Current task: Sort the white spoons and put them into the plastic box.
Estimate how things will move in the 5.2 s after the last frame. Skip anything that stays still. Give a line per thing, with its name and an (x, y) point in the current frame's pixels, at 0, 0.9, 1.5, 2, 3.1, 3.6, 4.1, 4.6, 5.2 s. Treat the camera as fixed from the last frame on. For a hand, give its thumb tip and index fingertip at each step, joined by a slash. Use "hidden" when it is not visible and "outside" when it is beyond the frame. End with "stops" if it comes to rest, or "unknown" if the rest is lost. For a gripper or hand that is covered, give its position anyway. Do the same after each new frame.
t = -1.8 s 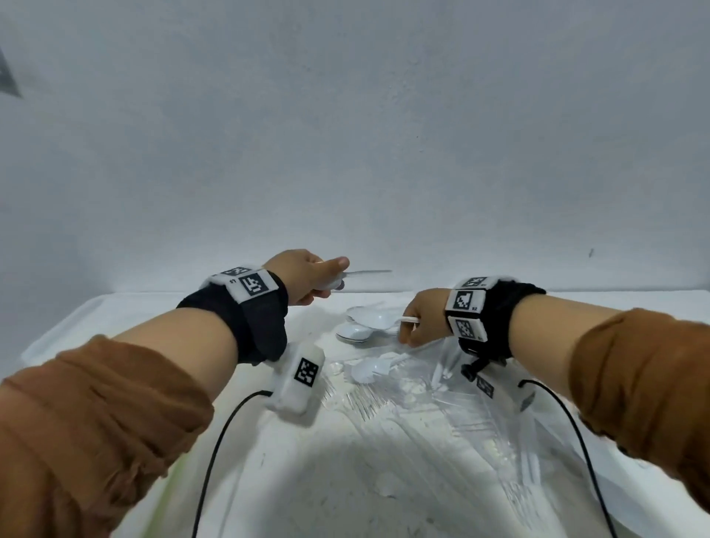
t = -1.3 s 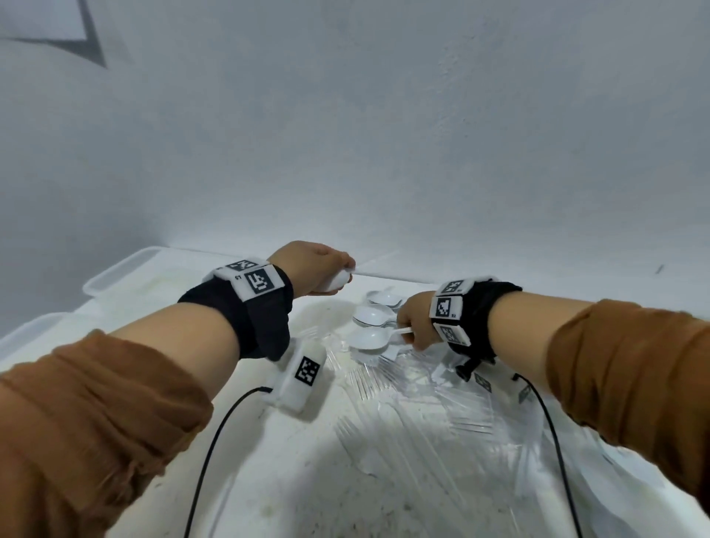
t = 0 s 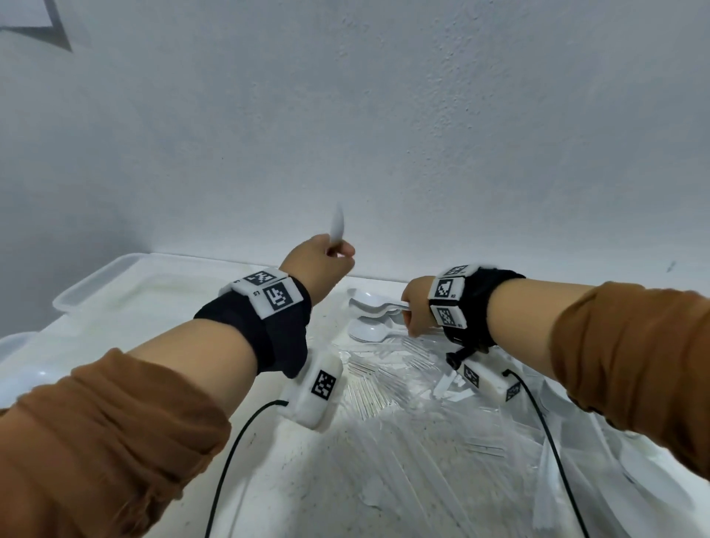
bunch of white plastic spoons: (379, 303) (422, 267) (450, 258) (433, 246) (389, 292) (434, 251) (450, 253) (443, 216) (373, 271)
left hand: (349, 255)/(349, 252) (376, 309)/(360, 317) (392, 325)/(377, 327) (350, 282)/(353, 273) (346, 263)/(337, 279) (353, 312)/(337, 319) (348, 329)/(337, 329) (331, 269)/(318, 277) (298, 304)/(294, 329)
right hand: (405, 334)/(417, 324) (434, 291)/(451, 302) (460, 278)/(452, 293) (440, 270)/(438, 275) (407, 325)/(418, 317) (437, 282)/(443, 293) (438, 282)/(456, 292) (424, 249)/(438, 259) (361, 334)/(372, 342)

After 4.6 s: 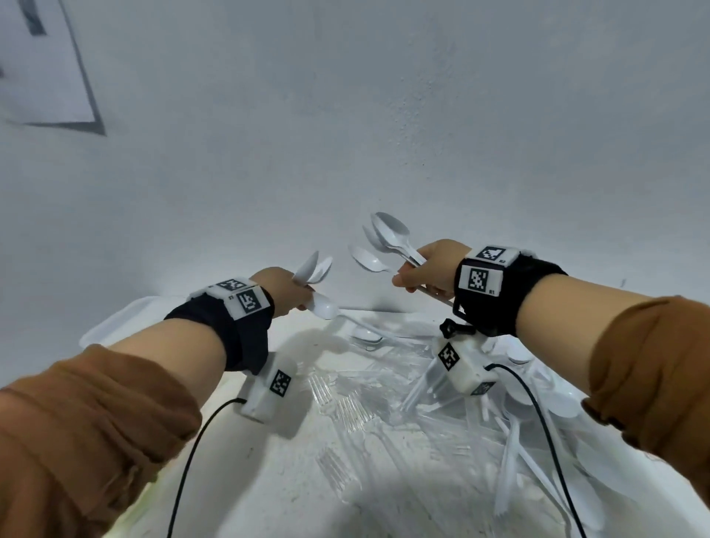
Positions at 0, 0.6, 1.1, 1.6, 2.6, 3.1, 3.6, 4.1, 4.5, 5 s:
bunch of white plastic spoons: (407, 251) (344, 303) (255, 333) (197, 379) (289, 352) (266, 365) (264, 363) (204, 372) (198, 376) (199, 377)
left hand: (315, 299)/(305, 306) (284, 326)/(280, 346) (178, 310)/(195, 336) (136, 376)/(160, 381) (177, 339)/(203, 345) (199, 334)/(215, 353) (193, 339)/(217, 347) (199, 335)/(205, 347) (195, 337)/(217, 345) (195, 332)/(206, 352)
right hand: (390, 278)/(402, 285) (335, 347)/(345, 354) (238, 374)/(244, 378) (171, 421)/(172, 433) (278, 357)/(257, 373) (254, 378)/(239, 381) (250, 377)/(235, 382) (259, 364)/(242, 366) (238, 369)/(222, 386) (261, 350)/(248, 370)

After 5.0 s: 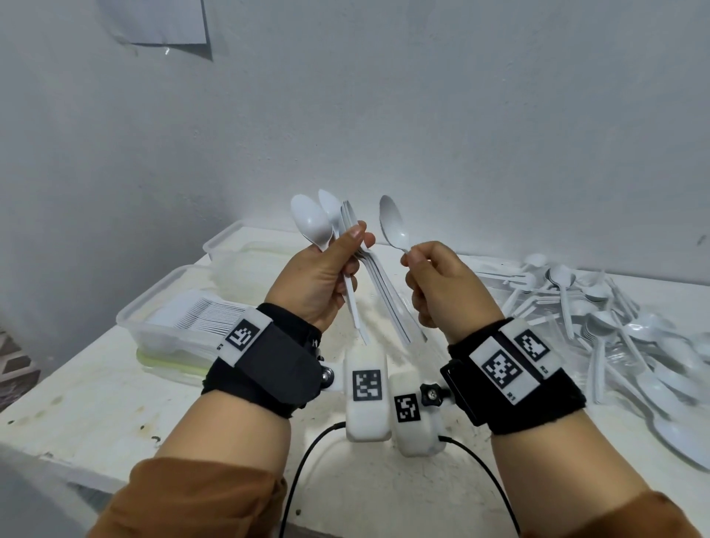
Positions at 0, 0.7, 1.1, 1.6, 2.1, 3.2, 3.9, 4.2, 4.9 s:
bunch of white plastic spoons: (366, 261) (377, 266) (382, 265) (404, 254) (390, 239) (451, 247) (450, 227) (414, 212) (234, 207)
left hand: (361, 224)/(379, 238) (360, 231)/(377, 241) (347, 226)/(371, 243) (351, 244)/(368, 238) (371, 235)/(382, 248) (371, 202)/(407, 223) (439, 229)/(426, 210) (406, 208)/(388, 182) (194, 195)/(200, 176)
right hand: (408, 248)/(401, 262) (373, 275)/(370, 267) (383, 274)/(372, 278) (403, 263)/(388, 269) (387, 249)/(380, 254) (446, 257)/(430, 259) (450, 237)/(433, 245) (410, 220)/(396, 233) (243, 215)/(239, 193)

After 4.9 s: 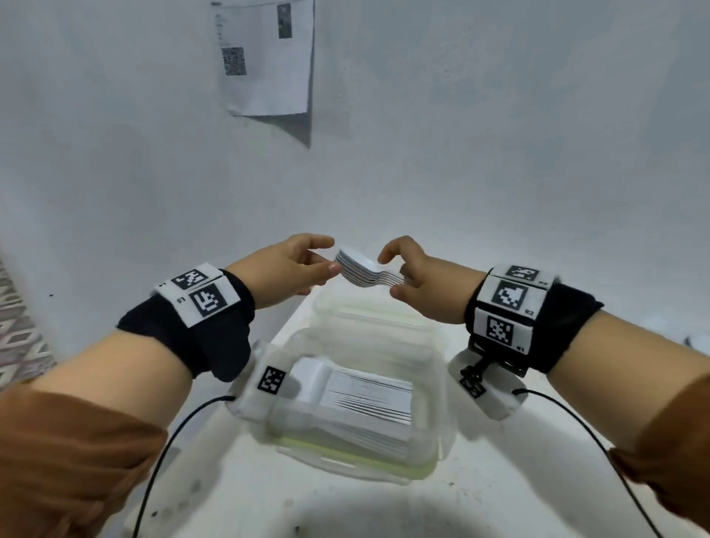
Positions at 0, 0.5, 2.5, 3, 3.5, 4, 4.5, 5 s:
bunch of white plastic spoons: (375, 274) (349, 326) hidden hidden (355, 367) (352, 367) (341, 369) (352, 368)
left hand: (341, 264)/(335, 242) (300, 386)/(297, 326) (290, 408)/(306, 353) (286, 409)/(304, 351) (286, 412)/(306, 354) (287, 410)/(301, 354) (287, 416)/(302, 356) (306, 345)/(300, 323)
right hand: (387, 283)/(379, 260) (349, 322)/(335, 318) unknown

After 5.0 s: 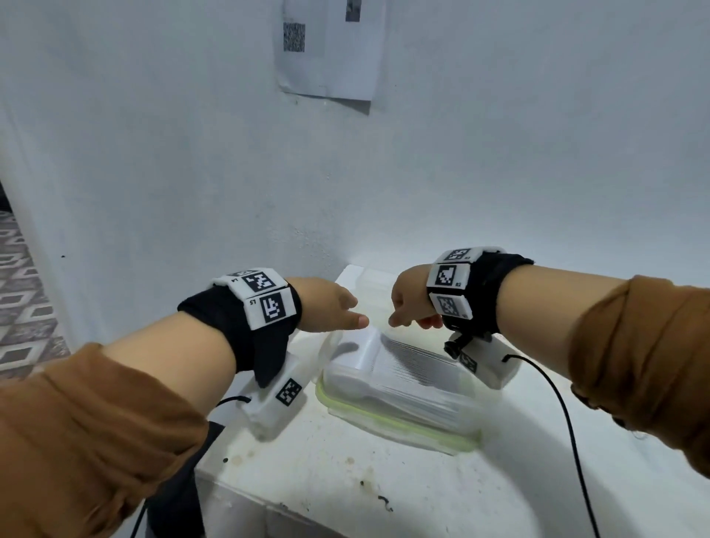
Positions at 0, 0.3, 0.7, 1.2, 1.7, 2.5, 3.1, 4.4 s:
left hand: (370, 315)/(356, 296) (430, 280)/(423, 290) (608, 296)/(589, 309) outside outside outside outside outside
right hand: (390, 318)/(411, 323) (482, 285)/(504, 303) (691, 313)/(709, 334) outside outside outside outside outside

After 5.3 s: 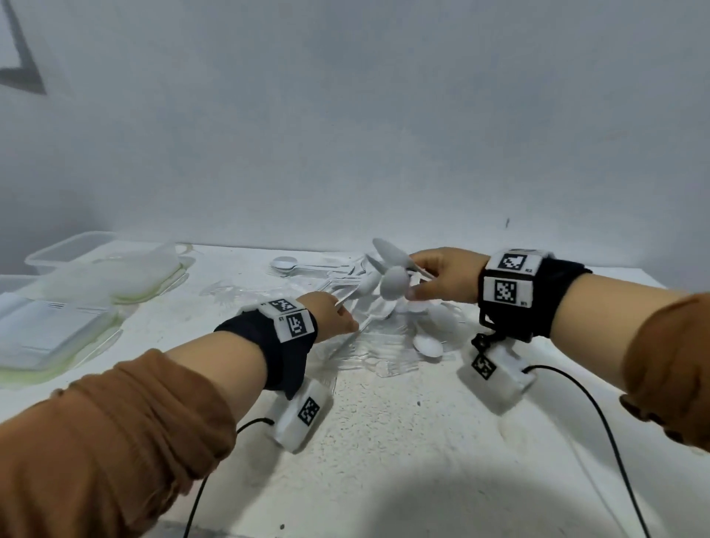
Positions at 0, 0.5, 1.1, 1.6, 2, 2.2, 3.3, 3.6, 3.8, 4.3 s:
bunch of white plastic spoons: (356, 291) (367, 294) (369, 299) (347, 264) (310, 251) (299, 255) (327, 226) (360, 218) (367, 220) (375, 232)
bunch of white plastic spoons: (402, 266) (441, 240) (431, 244) (427, 248) (358, 307) (348, 313) (417, 222) (450, 218) (446, 236) (412, 279)
left hand: (350, 322)/(337, 328) (347, 325)/(335, 330) (365, 337)/(343, 332) (343, 292)/(342, 311) (310, 267)/(320, 290) (294, 264)/(303, 284) (313, 234)/(322, 253) (347, 227)/(356, 244) (362, 230)/(371, 243) (381, 245)/(379, 258)
right hand: (401, 294)/(396, 284) (449, 270)/(432, 267) (444, 267)/(425, 267) (421, 269)/(426, 273) (370, 316)/(369, 316) (364, 320)/(362, 320) (410, 255)/(408, 253) (461, 235)/(458, 232) (446, 248)/(456, 250) (422, 295)/(419, 287)

